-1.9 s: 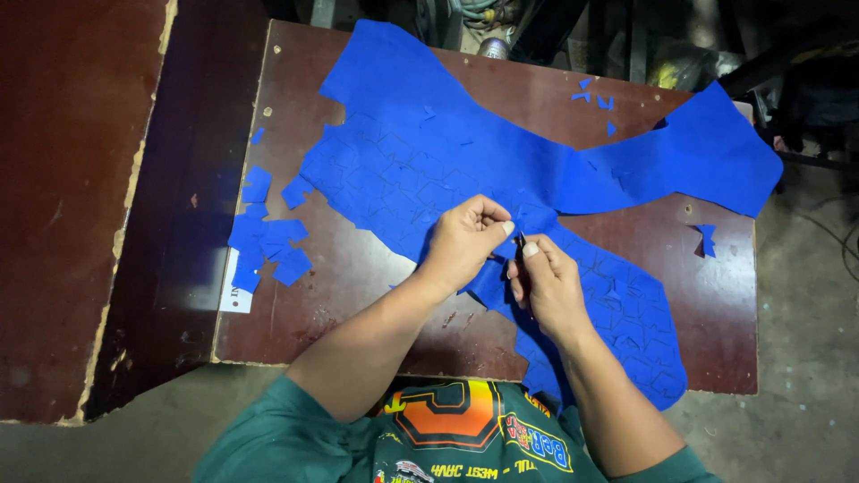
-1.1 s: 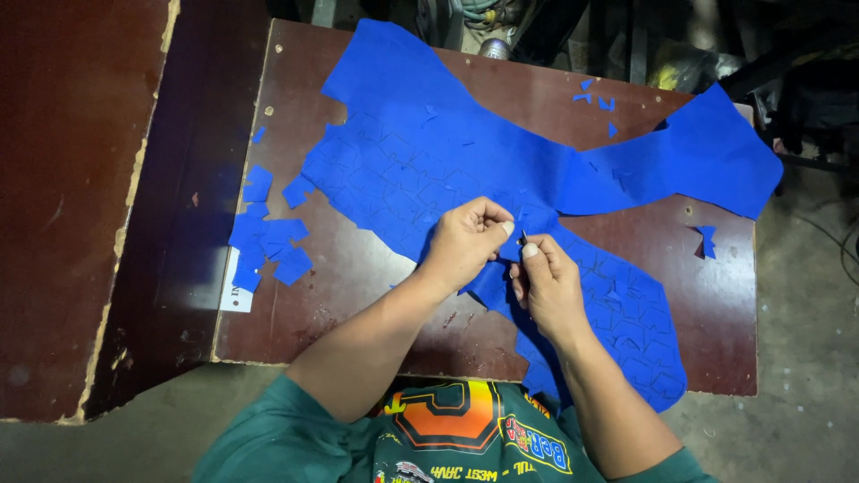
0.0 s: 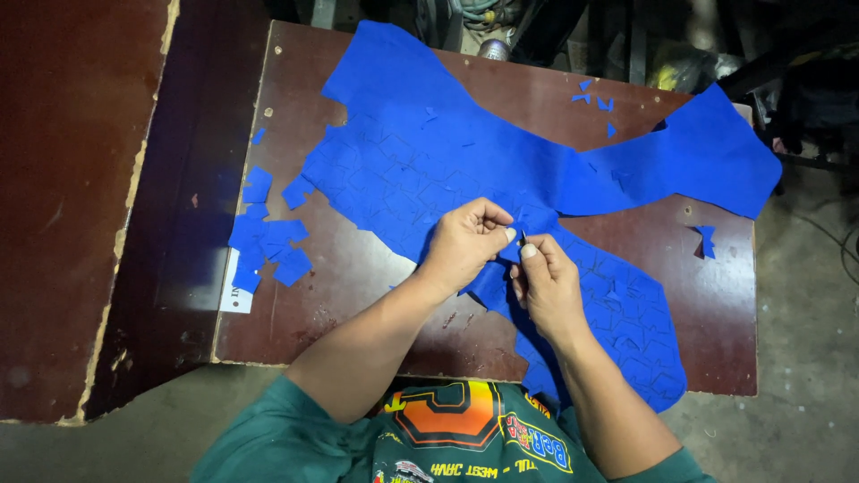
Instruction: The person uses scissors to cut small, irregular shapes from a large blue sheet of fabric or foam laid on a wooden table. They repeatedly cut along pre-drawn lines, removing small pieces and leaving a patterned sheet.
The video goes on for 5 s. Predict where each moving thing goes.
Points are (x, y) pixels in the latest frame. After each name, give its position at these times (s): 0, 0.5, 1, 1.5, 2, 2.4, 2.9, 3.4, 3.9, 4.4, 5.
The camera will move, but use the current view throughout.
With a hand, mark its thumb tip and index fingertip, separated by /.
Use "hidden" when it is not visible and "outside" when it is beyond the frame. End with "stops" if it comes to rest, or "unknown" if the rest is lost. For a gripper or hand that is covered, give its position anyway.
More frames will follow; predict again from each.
small dark thread snips: (522, 259) (523, 259) (525, 259) (524, 258) (525, 259) (532, 261) (542, 263) (568, 249) (601, 243) (609, 241) (603, 237)
small blue fabric cutout: (510, 250) (511, 251) (513, 249) (514, 251) (513, 253) (514, 248) (512, 237) (514, 235) (516, 229) (482, 220) (300, 200)
left hand: (505, 235)/(510, 221) (505, 237)/(513, 225) (505, 237)/(511, 223) (505, 240)/(513, 227) (508, 243)/(516, 232) (507, 236)/(516, 223) (503, 232)/(512, 211) (504, 234)/(518, 222) (505, 233)/(516, 216) (472, 232)/(483, 210) (301, 219)/(282, 188)
right hand: (529, 248)/(514, 252) (531, 247)/(515, 252) (532, 247)/(516, 250) (532, 246)/(516, 251) (533, 246)/(516, 252) (540, 244)/(520, 247) (553, 242)/(531, 236) (557, 251)/(556, 231) (589, 240)/(588, 221) (596, 241)/(599, 222) (588, 235)/(593, 218)

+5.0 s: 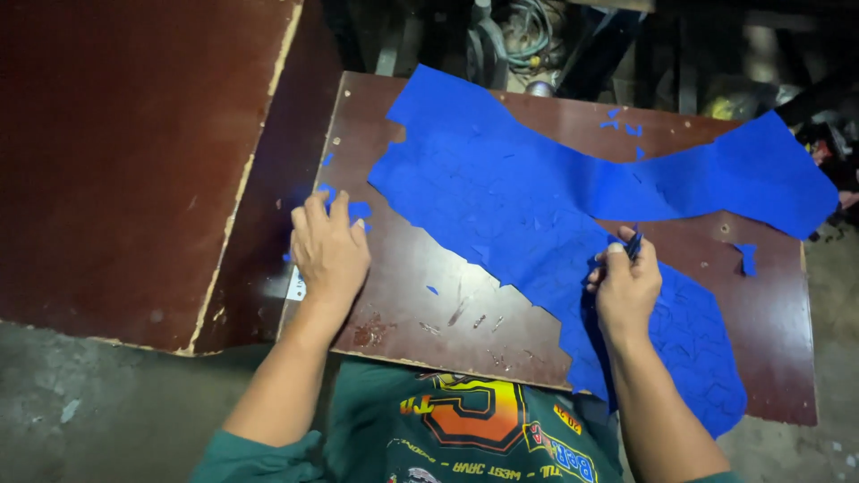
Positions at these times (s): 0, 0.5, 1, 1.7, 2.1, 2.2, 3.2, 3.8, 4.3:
large blue fabric sheet: (534, 207) (536, 197) (534, 189) (545, 191) (547, 191) (546, 188) (558, 184) stops
small dark thread snips: (631, 250) (653, 272) (623, 259) (619, 250) (621, 247) (619, 244) (647, 268) (635, 259) (652, 281)
left hand: (357, 225)/(344, 198) (501, 250)/(485, 217) (515, 270)/(510, 228) (554, 321)/(534, 299) (557, 300)/(545, 295) (553, 294)/(526, 278) (575, 305)/(560, 311) (581, 300)/(573, 312) (591, 309)/(577, 310)
right hand: (615, 247)/(621, 232) (638, 271)/(644, 246) (623, 266)/(625, 250) (625, 255)/(628, 239) (624, 251)/(628, 237) (623, 247)/(626, 231) (647, 261)/(645, 242) (640, 260)/(641, 238) (645, 284)/(664, 261)

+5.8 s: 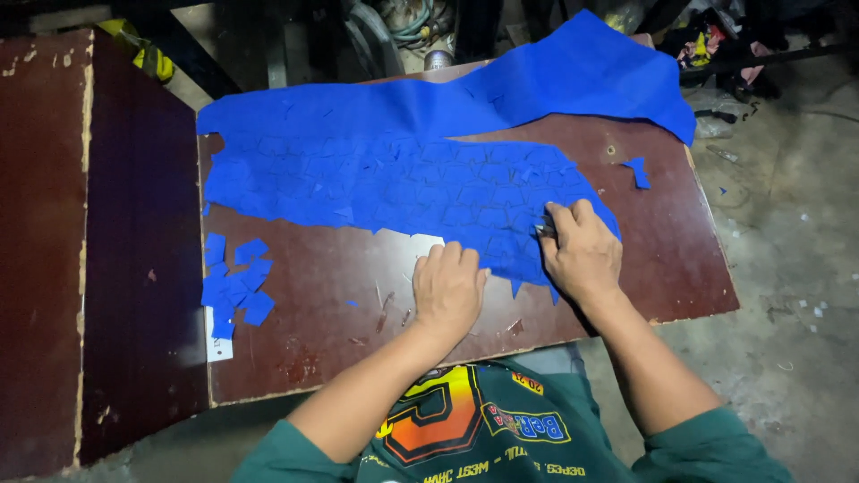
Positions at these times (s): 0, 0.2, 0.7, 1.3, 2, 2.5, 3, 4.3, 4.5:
small dark thread snips: (545, 231) (544, 230) (548, 224) (532, 306) (520, 291) (519, 287) stops
left hand: (483, 272)/(471, 271) (483, 262)/(474, 271) (478, 260)/(476, 263) (499, 254)/(495, 265) (505, 259)/(500, 273) (504, 257)/(501, 274) (506, 262)/(503, 276) (505, 262)/(501, 278) (503, 263)/(498, 282)
right hand: (546, 229)/(550, 209) (546, 230)/(550, 210) (537, 229)/(553, 201) (534, 298)/(510, 297) (520, 277)/(505, 297) (520, 280)/(503, 289) (520, 279)/(503, 289) (516, 274)/(504, 302) (515, 274)/(503, 298)

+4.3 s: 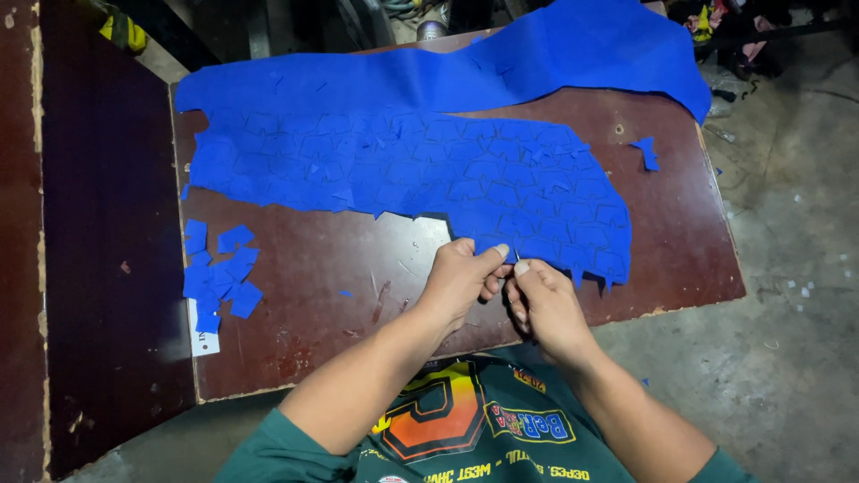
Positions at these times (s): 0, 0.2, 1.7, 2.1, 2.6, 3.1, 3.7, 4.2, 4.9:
large blue fabric sheet: (419, 140) (419, 140) (418, 142) (418, 143) (416, 141) (438, 145) (430, 144) stops
small dark thread snips: (519, 274) (518, 272) (518, 270) (517, 270) (560, 265) (551, 291) (480, 297) (476, 304) (471, 304)
left hand: (507, 251)/(501, 268) (505, 252)/(499, 272) (502, 254)/(502, 281) (502, 257)/(501, 281) (499, 252)/(501, 274) (486, 258)/(489, 260) (441, 258)/(447, 264) (435, 263)/(440, 273) (438, 268)/(434, 283)
right hand: (518, 264)/(505, 293) (516, 263)/(504, 289) (516, 257)/(506, 289) (517, 256)/(507, 288) (566, 249)/(541, 252) (552, 268)/(532, 262) (471, 282)/(458, 299) (467, 289)/(454, 303) (462, 287)/(448, 302)

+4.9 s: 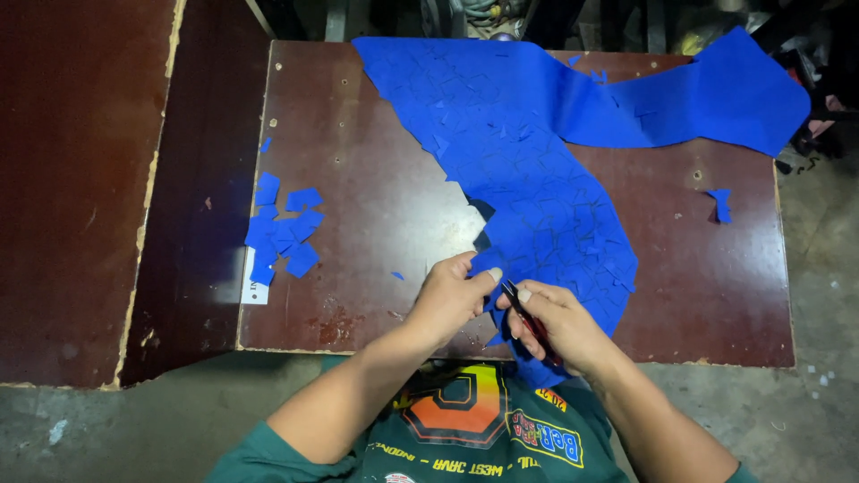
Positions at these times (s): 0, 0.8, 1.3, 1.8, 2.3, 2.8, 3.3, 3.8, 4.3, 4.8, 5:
small dark thread snips: (523, 313) (514, 300) (515, 298) (514, 298) (512, 295) (513, 292) (510, 289) stops
left hand: (497, 271)/(490, 284) (495, 272)/(485, 293) (494, 275)/(488, 293) (493, 277)/(486, 293) (486, 273)/(488, 292) (490, 272)/(485, 296) (493, 272)/(483, 298) stops
right hand: (518, 294)/(500, 306) (513, 288)/(496, 294) (513, 287)/(498, 294) (513, 287)/(499, 295) (512, 287)/(499, 295) (511, 285)/(497, 292) (508, 279)/(493, 287) stops

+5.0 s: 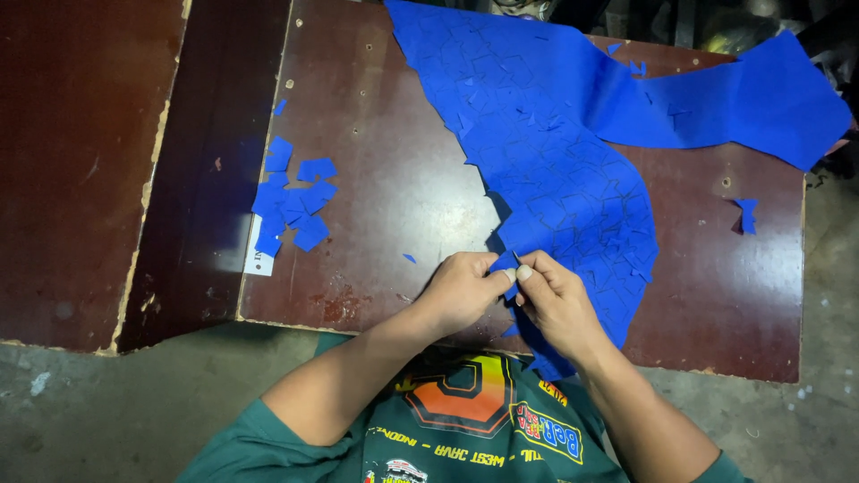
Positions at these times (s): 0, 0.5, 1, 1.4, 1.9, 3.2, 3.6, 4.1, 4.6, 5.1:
small dark thread snips: (522, 276) (521, 276) (524, 266) (515, 264) (509, 258) (505, 262) (503, 263) stops
left hand: (516, 275)/(502, 294) (512, 270)/(499, 293) (487, 262)/(492, 272) (487, 262)/(494, 273) (481, 260)/(489, 276) stops
right hand: (524, 266)/(508, 274) (522, 270)/(505, 273) (526, 259)/(512, 271) (510, 253)/(518, 278) (505, 252)/(498, 274) (502, 257)/(501, 278) stops

